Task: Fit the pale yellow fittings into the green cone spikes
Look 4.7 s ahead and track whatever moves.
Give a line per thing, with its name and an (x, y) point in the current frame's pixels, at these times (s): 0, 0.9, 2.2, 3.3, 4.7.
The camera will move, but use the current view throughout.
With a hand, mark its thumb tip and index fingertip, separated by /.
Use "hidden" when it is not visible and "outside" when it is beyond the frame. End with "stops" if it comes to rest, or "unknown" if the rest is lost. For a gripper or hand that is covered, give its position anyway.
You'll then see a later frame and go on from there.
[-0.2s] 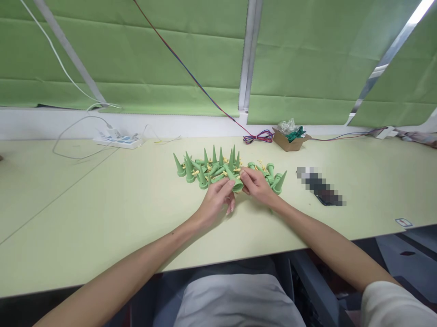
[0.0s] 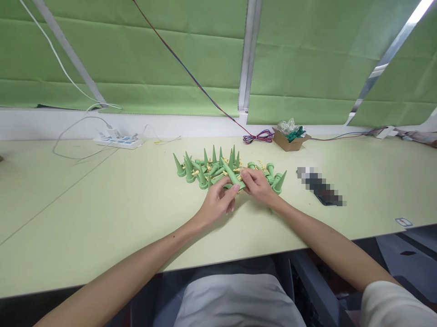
left hand: (242, 185)/(242, 185) (239, 185)/(235, 177) (239, 181)/(232, 191) (236, 180)/(233, 189) (234, 178)/(236, 195)

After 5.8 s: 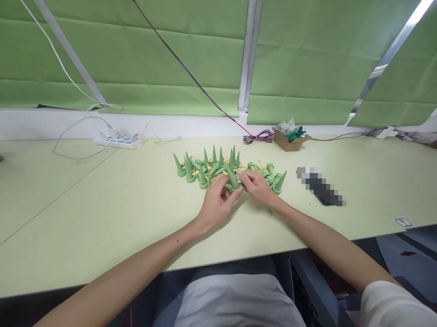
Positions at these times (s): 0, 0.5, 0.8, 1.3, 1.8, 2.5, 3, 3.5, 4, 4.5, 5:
green cone spike: (233, 179) (236, 169) (230, 179) (233, 183) (235, 183) (235, 177) (231, 182) (232, 181) (230, 176) stops
left hand: (243, 189)/(234, 192) (233, 178)/(234, 188) (229, 172)/(238, 188) (235, 176)/(232, 191) (243, 187)/(229, 190) (240, 186)/(232, 180) (226, 171)/(234, 188) (235, 178)/(230, 190) (242, 185)/(232, 192) (240, 188)/(235, 189) (237, 183)/(235, 186)

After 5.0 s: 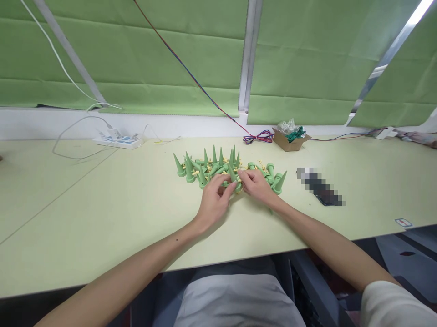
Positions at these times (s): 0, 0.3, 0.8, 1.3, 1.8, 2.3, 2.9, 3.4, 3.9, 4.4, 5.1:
left hand: (237, 183)/(235, 186) (237, 183)/(234, 187) (238, 181)/(233, 192) (239, 180)/(236, 190) (238, 180)/(234, 191) (239, 185)/(234, 194) (237, 188)/(234, 198) (243, 184)/(236, 195) (240, 182)/(236, 193) (238, 190)/(234, 198) (239, 183)/(237, 192)
right hand: (236, 170)/(249, 186) (233, 173)/(246, 186) (231, 176)/(244, 187) (234, 176)/(246, 186) (235, 176)/(246, 187) (234, 176)/(246, 188) (234, 179)/(247, 189) (234, 176)/(248, 187) (236, 176)/(245, 188) (232, 179)/(246, 190) (234, 176)/(246, 189)

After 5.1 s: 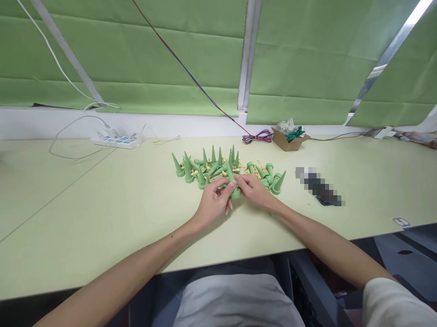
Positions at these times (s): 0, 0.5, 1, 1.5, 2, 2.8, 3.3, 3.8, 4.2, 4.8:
green cone spike: (233, 183) (230, 184) (230, 183) (230, 182) (230, 182) (230, 182) (229, 183) (236, 191) (237, 211) (239, 223)
pale yellow valve fitting: hidden hidden (238, 189) (233, 193) (234, 193) (234, 193) (236, 187) (243, 196) (244, 215) (244, 218)
small pale yellow plug fitting: hidden hidden hidden hidden hidden hidden hidden (243, 177) (238, 169) (238, 170)
left hand: (238, 183)/(237, 192) (235, 180)/(238, 191) (231, 175)/(232, 194) (230, 174)/(229, 197) (229, 173)/(228, 197) (228, 174)/(227, 196) (230, 174)/(228, 191) (240, 188)/(234, 178) (236, 206)/(239, 209) (235, 213)/(234, 217)
right hand: (233, 176)/(246, 189) (235, 180)/(246, 190) (230, 186)/(242, 192) (228, 190)/(236, 195) (227, 191)/(234, 195) (227, 191)/(233, 195) (226, 186)/(238, 192) (248, 163)/(245, 176) (240, 172)/(243, 179) (242, 178)/(243, 185)

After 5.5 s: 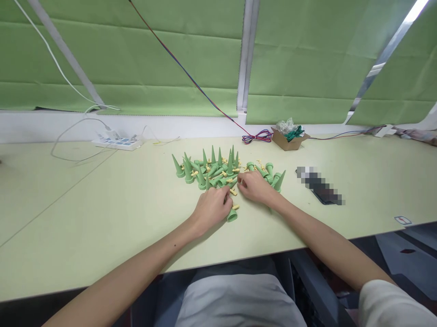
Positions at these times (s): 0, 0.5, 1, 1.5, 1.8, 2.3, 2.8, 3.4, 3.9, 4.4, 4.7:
green cone spike: (232, 214) (232, 214) (232, 214) (232, 214) (232, 214) (232, 214) (232, 214) hidden hidden (229, 204) (230, 206)
small pale yellow plug fitting: hidden hidden hidden hidden (229, 178) (228, 177) (232, 175) (235, 170) stops
left hand: (225, 198)/(228, 203) (242, 205)/(234, 204) (237, 198)/(231, 202) (233, 190)/(233, 196) (231, 186)/(230, 191) (227, 181)/(229, 189) (226, 179)/(226, 189) (231, 193)/(229, 202) (237, 198)/(230, 202) (239, 201)/(230, 208) (237, 204)/(230, 210)
right hand: (242, 184)/(240, 186) (243, 182)/(241, 188) (241, 182)/(240, 186) (237, 179)/(239, 184) (231, 176)/(234, 181) (232, 177)/(232, 180) (235, 172)/(233, 178) (238, 168)/(236, 172) stops

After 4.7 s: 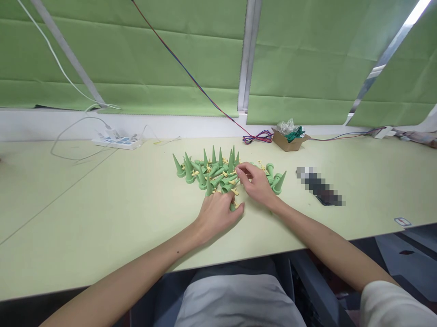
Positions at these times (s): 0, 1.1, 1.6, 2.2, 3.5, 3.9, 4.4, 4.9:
green cone spike: (232, 206) (227, 189) (225, 182) (224, 182) (223, 181) (223, 176) stops
left hand: (238, 204)/(231, 210) (234, 188)/(232, 178) (230, 182)/(230, 171) (231, 183)/(230, 172) (229, 181)/(230, 171) (234, 179)/(227, 172) (232, 175)/(229, 180) (232, 175)/(228, 181)

